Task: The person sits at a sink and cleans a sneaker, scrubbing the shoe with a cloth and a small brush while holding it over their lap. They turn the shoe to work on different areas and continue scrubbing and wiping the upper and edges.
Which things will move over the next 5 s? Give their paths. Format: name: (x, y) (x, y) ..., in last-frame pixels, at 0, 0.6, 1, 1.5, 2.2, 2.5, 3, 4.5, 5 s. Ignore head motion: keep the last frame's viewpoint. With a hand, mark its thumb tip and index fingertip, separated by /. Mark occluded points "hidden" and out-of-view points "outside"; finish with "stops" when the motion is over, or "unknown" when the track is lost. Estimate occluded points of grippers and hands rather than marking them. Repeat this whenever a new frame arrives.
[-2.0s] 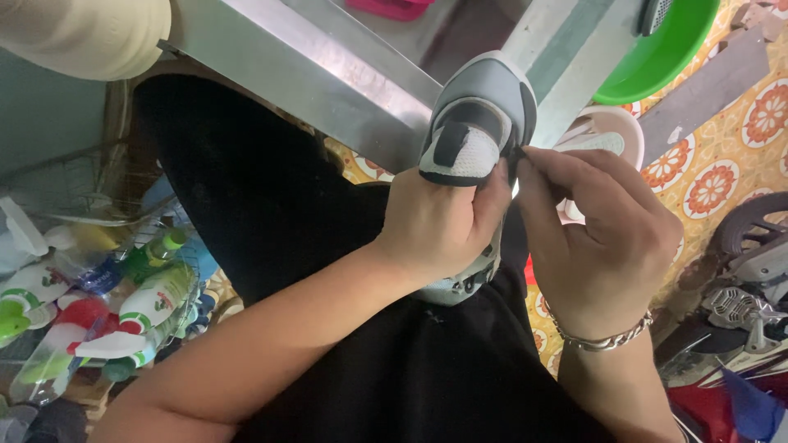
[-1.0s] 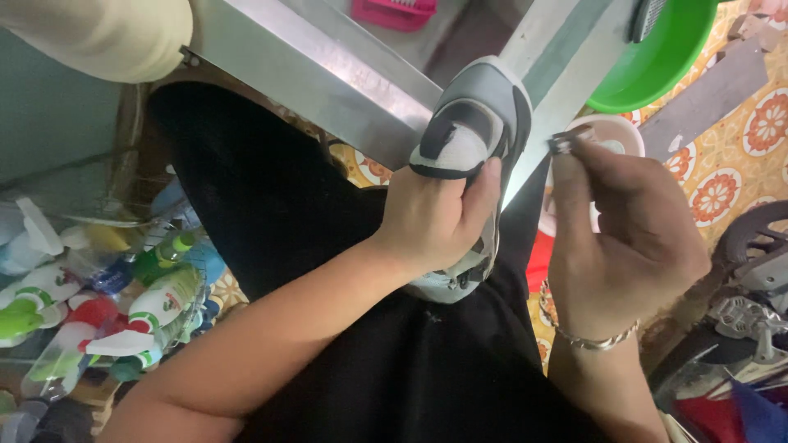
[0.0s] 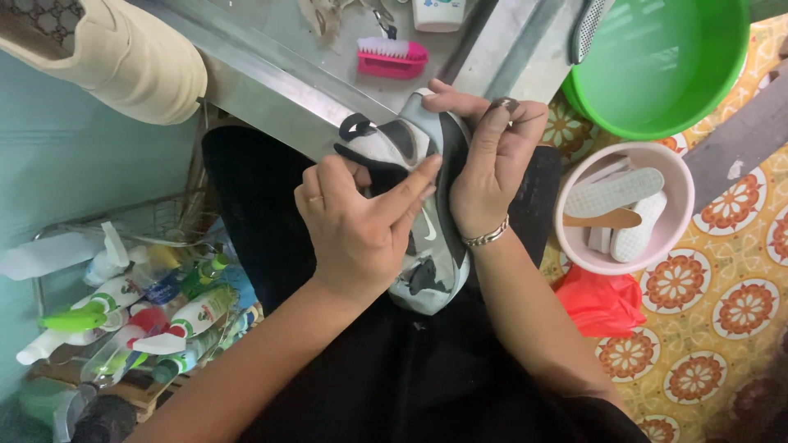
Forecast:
gray and white sneaker: (422, 197) (413, 198) (420, 198) (423, 198) (437, 194) (436, 192) (434, 186) stops
small metal razor blade: (502, 106) (479, 110) (501, 137) (498, 217) (504, 203) (502, 184) (492, 168) (474, 161) (474, 162)
left hand: (422, 192)/(434, 159) (416, 180)/(418, 160) (420, 154)/(410, 154) (408, 165)/(406, 169) (456, 161)/(454, 80) (465, 157)/(460, 90) (460, 154)/(459, 115) (459, 165)/(453, 121) (460, 162)/(455, 121)
right hand: (499, 110)/(494, 119) (472, 112)/(478, 126) (490, 144)/(493, 149) (490, 214)/(501, 219) (513, 215)/(515, 214) (505, 195)/(507, 199) (494, 179)/(505, 169) (473, 180)/(481, 160) (474, 177)/(480, 161)

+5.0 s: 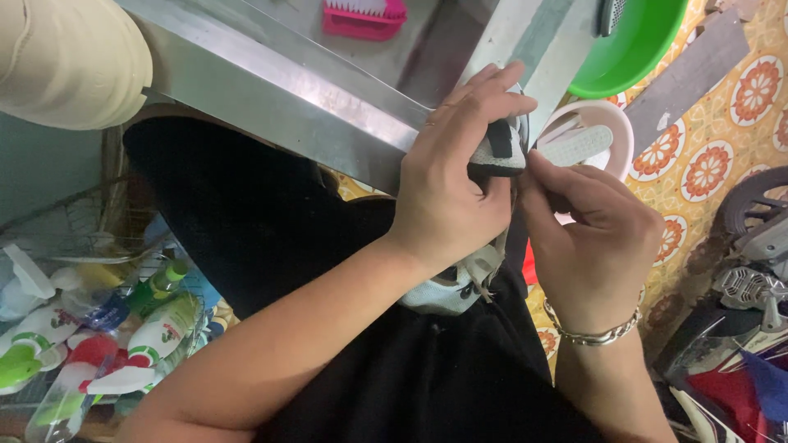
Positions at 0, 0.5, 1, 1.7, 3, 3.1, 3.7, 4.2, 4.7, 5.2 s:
gray and white sneaker: (480, 188) (479, 189) (476, 188) (476, 198) (466, 197) (465, 194) (464, 198) (458, 206) (464, 192) (464, 198)
small metal razor blade: (526, 158) (524, 168) (520, 184) (558, 138) (517, 148) (518, 147) (513, 152) (520, 154) (535, 144) (530, 154)
left hand: (508, 158)/(520, 114) (503, 160)/(520, 113) (503, 154)/(514, 113) (518, 196)/(506, 150) (482, 191)/(495, 189) (481, 189)/(495, 188) (490, 197)/(514, 201) (481, 245)/(486, 231) (473, 231)/(476, 228) (495, 246)/(476, 235)
right hand: (527, 174)/(535, 156) (523, 183)/(533, 165) (523, 207)/(533, 187) (555, 152)/(563, 135) (498, 184)/(541, 129) (498, 184)/(539, 131) (502, 182)/(532, 136) (493, 191)/(541, 142) (495, 194)/(547, 141) (504, 196)/(546, 149)

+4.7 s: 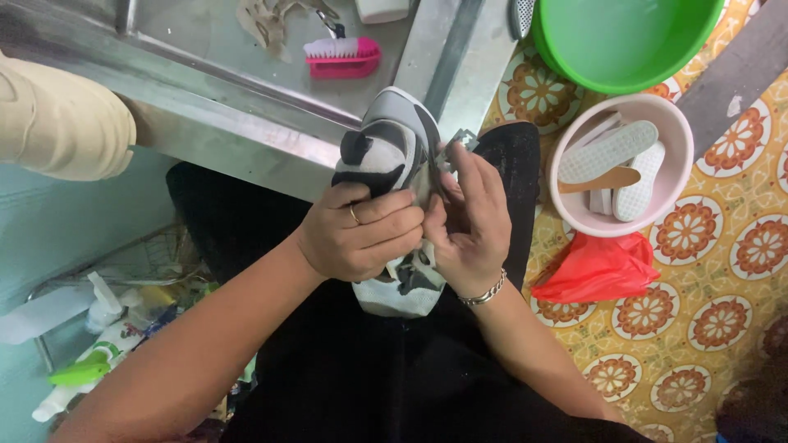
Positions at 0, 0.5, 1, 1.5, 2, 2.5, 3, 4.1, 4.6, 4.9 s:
gray and white sneaker: (394, 197) (393, 202) (395, 207) (397, 205) (404, 201) (401, 200) (401, 198) (410, 199) stops
small metal razor blade: (459, 145) (457, 155) (463, 153) (473, 146) (479, 143) (476, 138) (495, 202) (453, 176) stops
left hand: (403, 233)/(413, 230) (423, 246)/(408, 236) (413, 240)/(404, 239) (423, 238)/(403, 244) (417, 248)/(442, 220) (431, 255)/(446, 216) (418, 249)/(448, 210) (426, 262)/(429, 240) stops
right hand: (436, 197)/(461, 142) (445, 197)/(462, 149) (437, 202)/(471, 152) (433, 205)/(480, 140) (449, 198)/(488, 132) (447, 198)/(486, 130) (502, 210)/(514, 196) (455, 192)/(459, 176) (461, 196)/(471, 174) (445, 193)/(466, 170)

